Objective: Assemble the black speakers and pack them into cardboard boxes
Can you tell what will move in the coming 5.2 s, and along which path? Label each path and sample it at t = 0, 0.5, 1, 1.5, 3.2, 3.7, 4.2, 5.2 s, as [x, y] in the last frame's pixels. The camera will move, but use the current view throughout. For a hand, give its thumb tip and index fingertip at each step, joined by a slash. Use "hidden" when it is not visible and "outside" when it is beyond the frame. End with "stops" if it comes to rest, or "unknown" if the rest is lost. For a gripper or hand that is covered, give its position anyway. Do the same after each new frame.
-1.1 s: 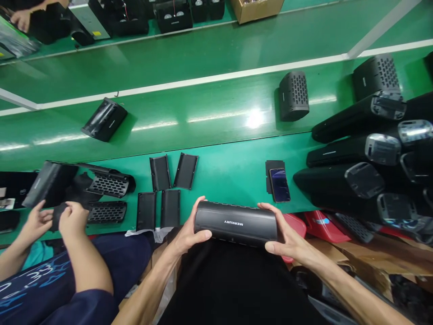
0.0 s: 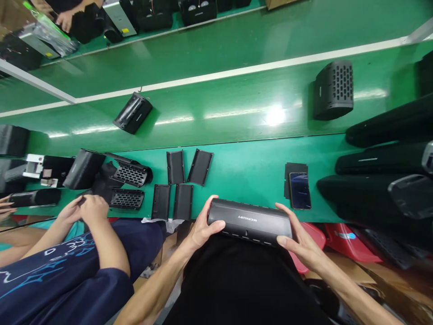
black speaker: [249, 223] [239, 215] [231, 200] [227, 203] [237, 204] [233, 196] [230, 191] [254, 94]
left hand: [223, 223]/[217, 197] [220, 200]/[219, 198] [218, 193]/[221, 200] [233, 208]/[228, 180] unknown
right hand: [280, 234]/[277, 206] [267, 206]/[264, 202] [274, 196]/[266, 191] [264, 231]/[253, 190] [266, 203]/[267, 197] [266, 204]/[268, 197] [270, 210]/[267, 204] [271, 112]/[268, 121]

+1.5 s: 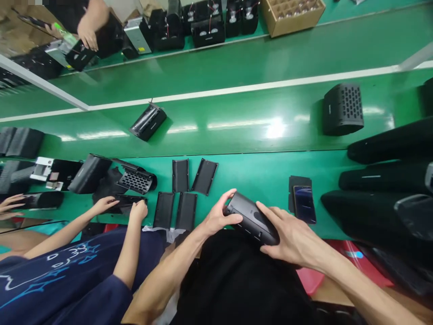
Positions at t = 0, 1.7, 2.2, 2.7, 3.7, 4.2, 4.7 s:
black speaker: [252, 218] [248, 219] [248, 214] [246, 210] [261, 111] [268, 109] [268, 109]
black curved grille panel: [204, 177] [204, 177] [204, 177] [204, 177] [204, 177] [207, 180] [249, 194]
right hand: [270, 247]/[259, 202] [272, 216]/[272, 210] [271, 218]/[272, 210] [276, 224]/[272, 217] [275, 127]/[272, 134] [217, 189]/[220, 187] [270, 192]/[267, 191]

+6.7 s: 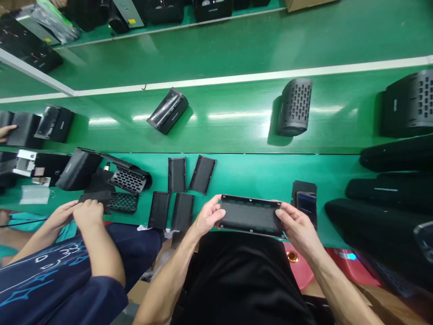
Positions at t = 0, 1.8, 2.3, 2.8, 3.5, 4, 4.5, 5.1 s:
black speaker: [168, 111] [159, 113] [189, 110] [213, 151] [253, 222] [253, 224] [253, 230] [254, 239]
black curved grille panel: [250, 215] hidden hidden [227, 213] hidden hidden hidden hidden
right hand: [276, 210]/[276, 207] [171, 120]/[175, 123] [205, 108]/[205, 113] unknown

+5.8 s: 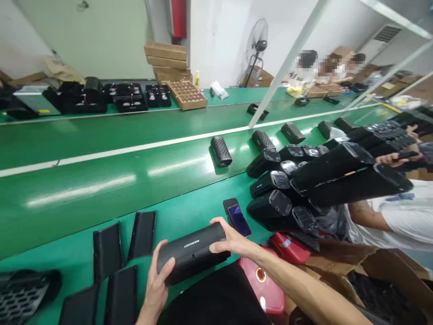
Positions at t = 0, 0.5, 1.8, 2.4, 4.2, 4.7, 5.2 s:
black speaker: [193, 254] [193, 241] [189, 278] [194, 253] [191, 259] [199, 259] [193, 252]
left hand: [170, 256]/[163, 240] [155, 254]/[165, 231] [183, 303]/[173, 259] [177, 268]/[171, 251] [179, 246]/[177, 248] unknown
right hand: [212, 251]/[211, 223] [205, 273]/[198, 212] [233, 286]/[230, 244] [219, 263]/[218, 234] [220, 246]/[221, 241] [221, 244]/[223, 248] [222, 244]/[223, 241]

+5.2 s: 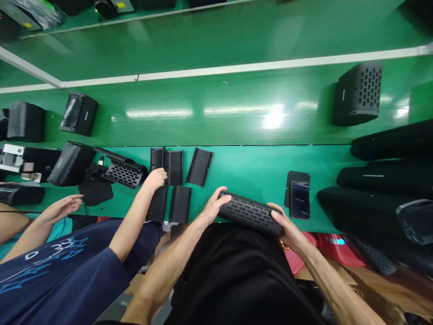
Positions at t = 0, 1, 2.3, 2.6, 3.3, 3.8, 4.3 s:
black speaker: [250, 214] [292, 95] stops
black curved grille panel: [250, 213] [296, 91] stops
black curved grille panel: [199, 167] [199, 167] [252, 216] [256, 217] [261, 221] [264, 223] [262, 219]
left hand: [228, 196]/[228, 190] [210, 188]/[209, 190] [229, 204]/[230, 196] [231, 207]/[230, 197] [233, 219]/[234, 197] [235, 226]/[236, 199] [234, 220]/[235, 196]

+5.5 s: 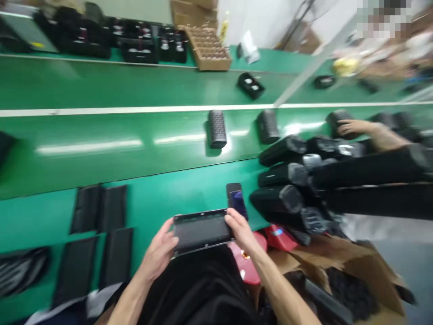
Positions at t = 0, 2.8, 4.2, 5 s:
black speaker: [5, 147] [215, 230] [191, 226] [187, 254]
black curved grille panel: [202, 231] [164, 245] hidden hidden
left hand: [184, 236]/[184, 217] [139, 250]/[171, 221] unknown

